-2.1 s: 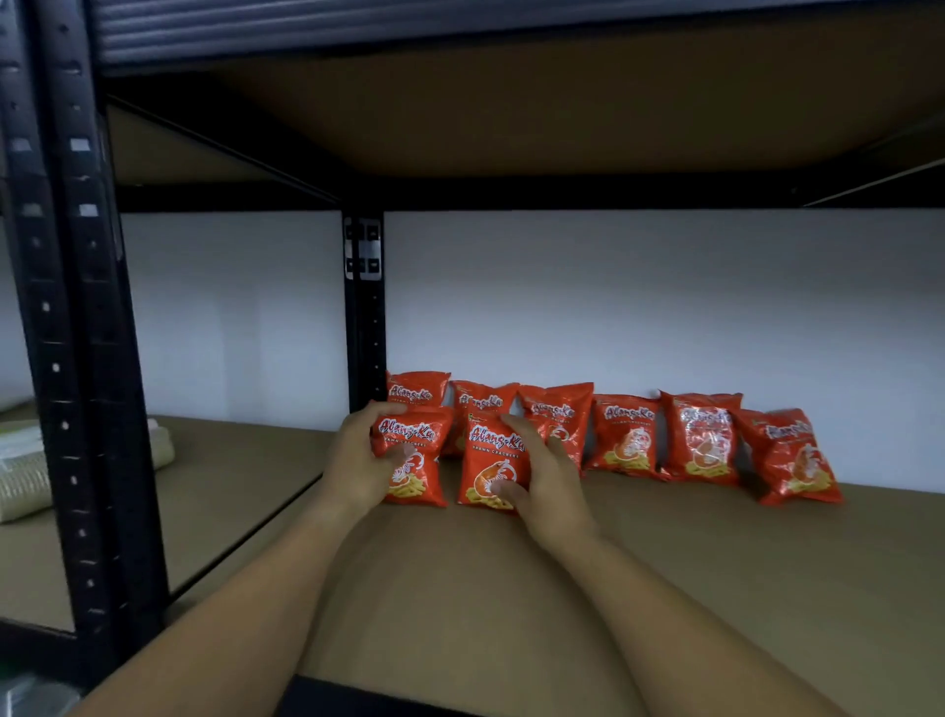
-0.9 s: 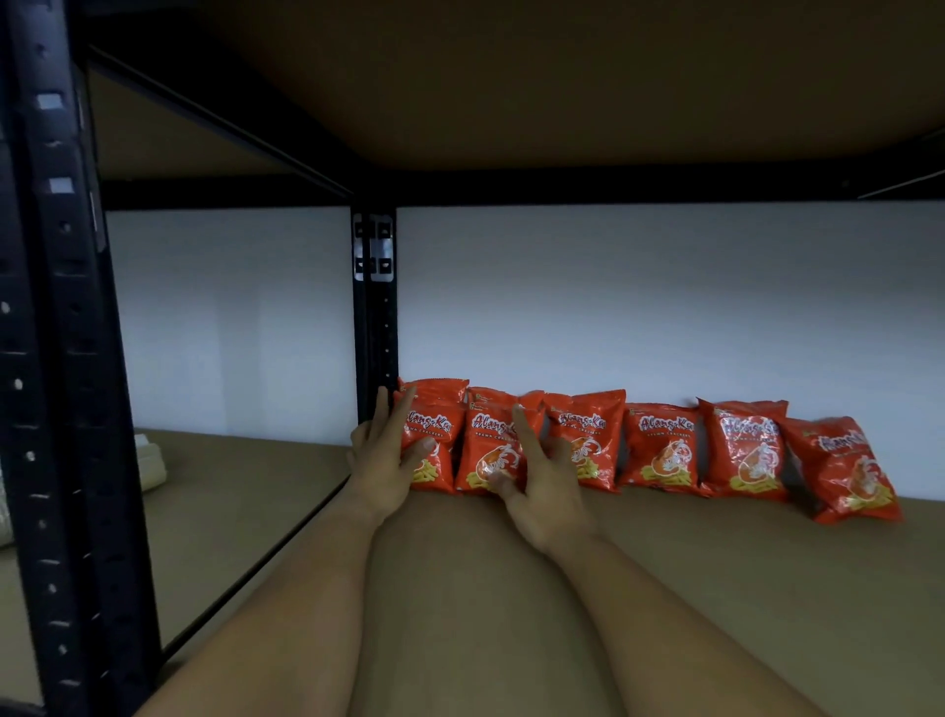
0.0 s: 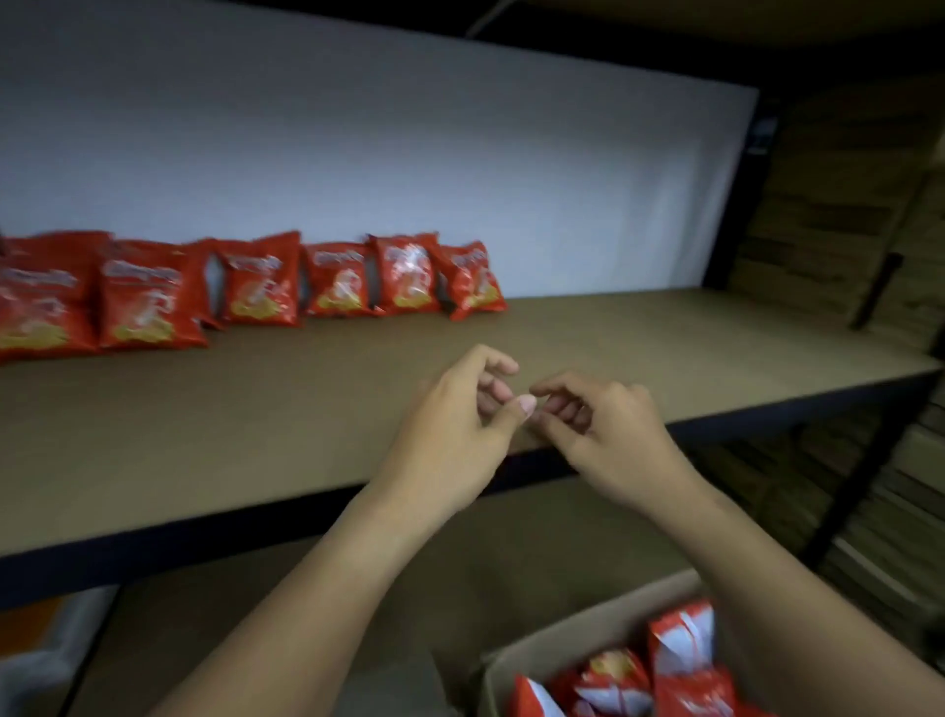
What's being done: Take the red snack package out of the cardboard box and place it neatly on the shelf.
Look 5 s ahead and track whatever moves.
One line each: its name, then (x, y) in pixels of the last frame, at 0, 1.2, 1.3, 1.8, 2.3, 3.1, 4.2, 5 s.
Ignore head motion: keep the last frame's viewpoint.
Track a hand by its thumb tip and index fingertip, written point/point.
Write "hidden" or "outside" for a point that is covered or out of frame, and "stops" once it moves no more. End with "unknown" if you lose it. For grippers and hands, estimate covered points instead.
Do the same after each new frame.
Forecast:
red prawn cracker packet: hidden outside outside (755, 607) (630, 389) (188, 361) (254, 284) (251, 283)
red prawn cracker packet: hidden outside outside (780, 650) (654, 441) (388, 381) (357, 305) (348, 296)
left hand: (530, 398)/(522, 376) outside/(692, 679) (698, 708)/(705, 667) (708, 561)/(728, 542) (558, 339)/(571, 331) (262, 389)/(229, 297) (259, 309)/(253, 251) (265, 297)/(238, 242)
right hand: (535, 419)/(530, 399) outside outside (798, 647)/(801, 575) (677, 435)/(675, 350) (325, 388)/(348, 302) (322, 311)/(345, 249) (303, 299)/(339, 235)

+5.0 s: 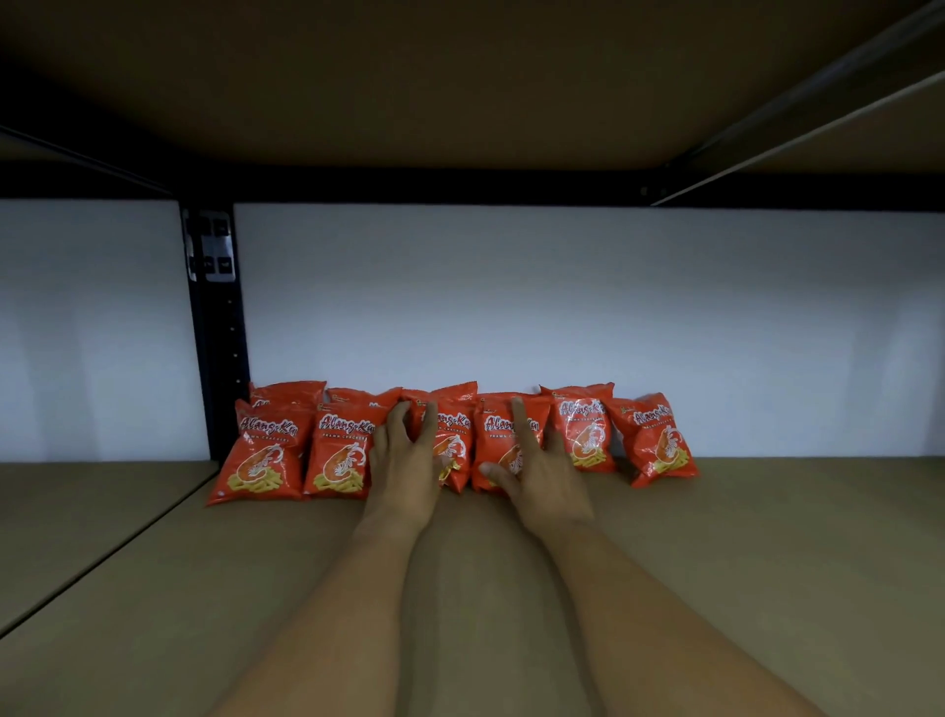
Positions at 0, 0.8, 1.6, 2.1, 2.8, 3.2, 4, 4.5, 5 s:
red prawn cracker packet: hidden hidden hidden outside outside outside outside outside (763, 512)
red prawn cracker packet: hidden hidden outside outside outside outside outside outside (899, 536)
left hand: (443, 451)/(427, 397) (791, 672)/(768, 606) outside outside outside outside outside outside (806, 542)/(758, 456)
right hand: (482, 459)/(522, 394) (787, 658)/(778, 603) outside outside outside outside outside outside (887, 530)/(898, 497)

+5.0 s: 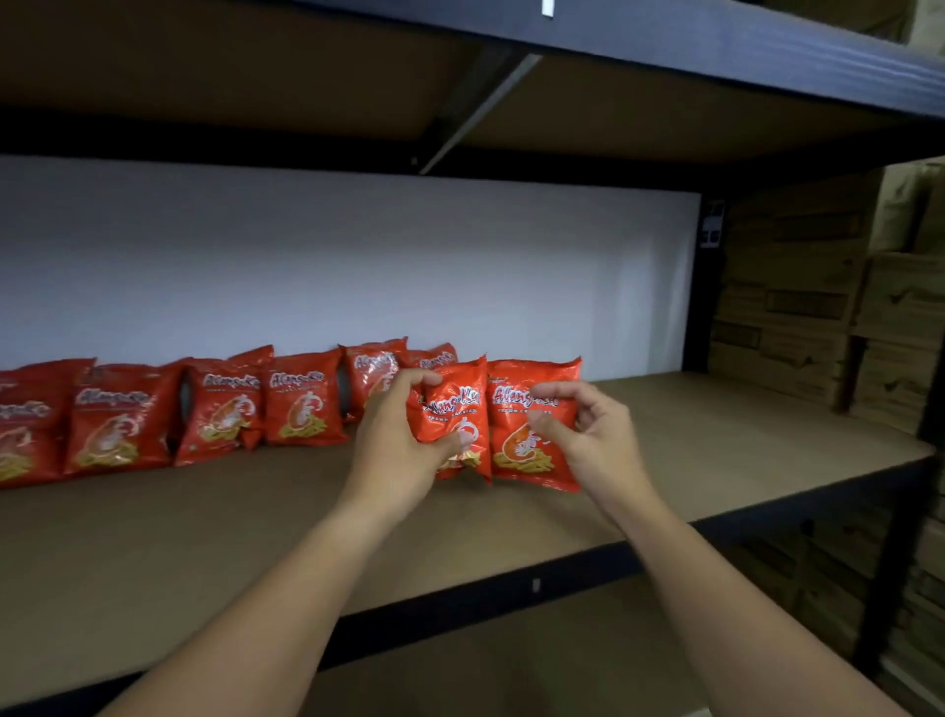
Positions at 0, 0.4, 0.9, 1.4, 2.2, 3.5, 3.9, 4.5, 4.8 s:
red prawn cracker packet: (452, 418) (388, 395) (382, 386) stops
red prawn cracker packet: (533, 421) (464, 401) (441, 384) (445, 385) stops
left hand: (475, 435)/(444, 377) (398, 410)/(378, 368) (395, 406)/(368, 353) (398, 400)/(365, 340) (379, 376)/(363, 352) (334, 417)/(313, 353) (333, 416)/(316, 354) (464, 471)/(461, 445) (643, 582)/(642, 570)
right hand: (527, 419)/(534, 395) (463, 417)/(469, 383) (455, 397)/(441, 368) (459, 394)/(445, 361) (457, 394)/(445, 360) (436, 408)/(447, 356) (431, 413)/(448, 353) (524, 481)/(529, 454) (668, 601)/(667, 567)

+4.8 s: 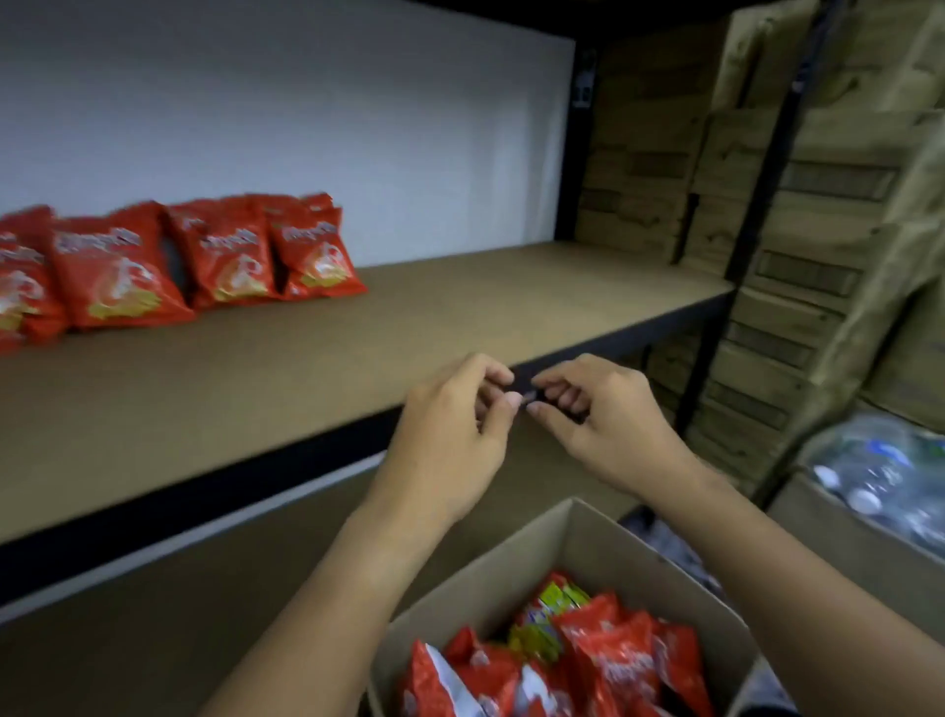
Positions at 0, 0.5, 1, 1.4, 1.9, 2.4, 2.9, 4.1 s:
red prawn cracker packet: hidden hidden hidden (600, 589) (548, 456) (144, 342) outside outside
red prawn cracker packet: (620, 658) (616, 656) (620, 653) (631, 649) (635, 471) outside outside outside
left hand: (512, 395)/(511, 385) (567, 632)/(559, 598) (574, 642)/(586, 611) (575, 595)/(587, 571) (517, 443)/(538, 446) (186, 354)/(149, 297) outside outside
right hand: (534, 412)/(533, 386) (640, 657)/(627, 631) (643, 681)/(626, 618) (644, 643)/(648, 620) (651, 439)/(637, 403) (314, 304)/(334, 228) outside outside

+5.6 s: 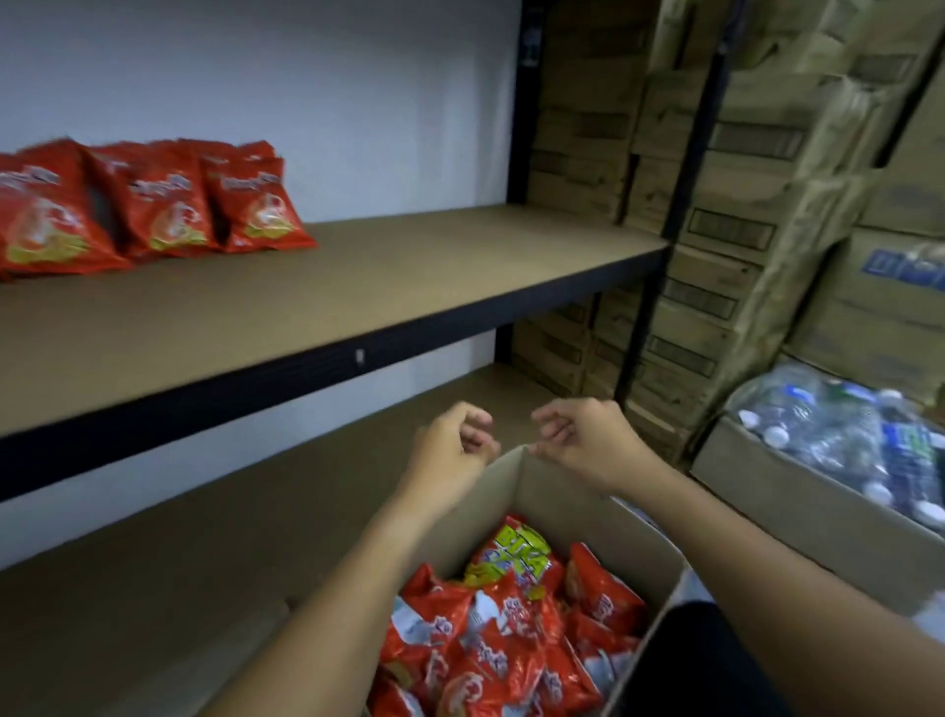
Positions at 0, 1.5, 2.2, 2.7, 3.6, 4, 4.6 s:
red prawn cracker packet: hidden (503, 451) (8, 223) outside outside outside outside
red prawn cracker packet: hidden (572, 446) (235, 240) outside (46, 236) (31, 224) (30, 219)
left hand: (493, 452)/(494, 430) (508, 424)/(501, 410) outside outside outside outside (117, 274)/(110, 239)
right hand: (535, 454)/(534, 427) (564, 437)/(562, 399) (189, 173)/(189, 133) outside outside outside (196, 306)/(215, 277)

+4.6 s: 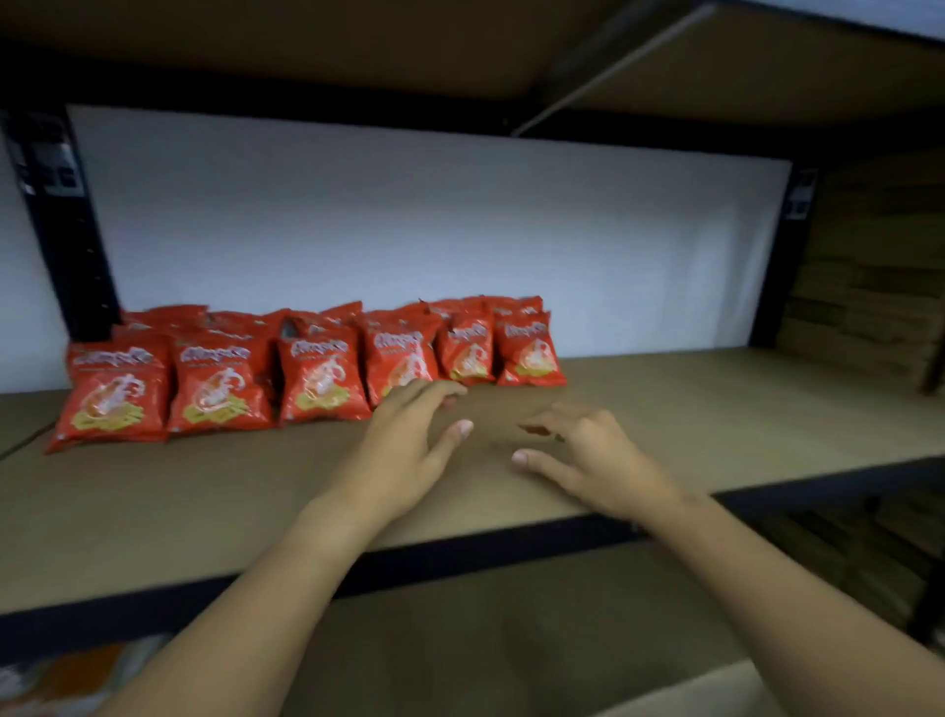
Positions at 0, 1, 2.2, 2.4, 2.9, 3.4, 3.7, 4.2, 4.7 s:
red prawn cracker packet: hidden outside (723, 697) (732, 576) (527, 383) (486, 363) stops
red prawn cracker packet: hidden outside outside (856, 642) (658, 418) (558, 366) (538, 362) (538, 360) (545, 364)
left hand: (466, 423)/(465, 394) outside (729, 691)/(703, 620) (754, 578)/(680, 514) (534, 354)/(499, 312) (508, 343)/(475, 314) (503, 361)/(467, 310) (499, 359)/(474, 309) (533, 371)/(528, 315)
right hand: (513, 455)/(517, 424) outside outside/(874, 665) (916, 644)/(924, 559) (686, 402)/(678, 378) (550, 356)/(561, 335) (532, 362)/(540, 325) (523, 356)/(539, 315) (554, 397)/(564, 362)

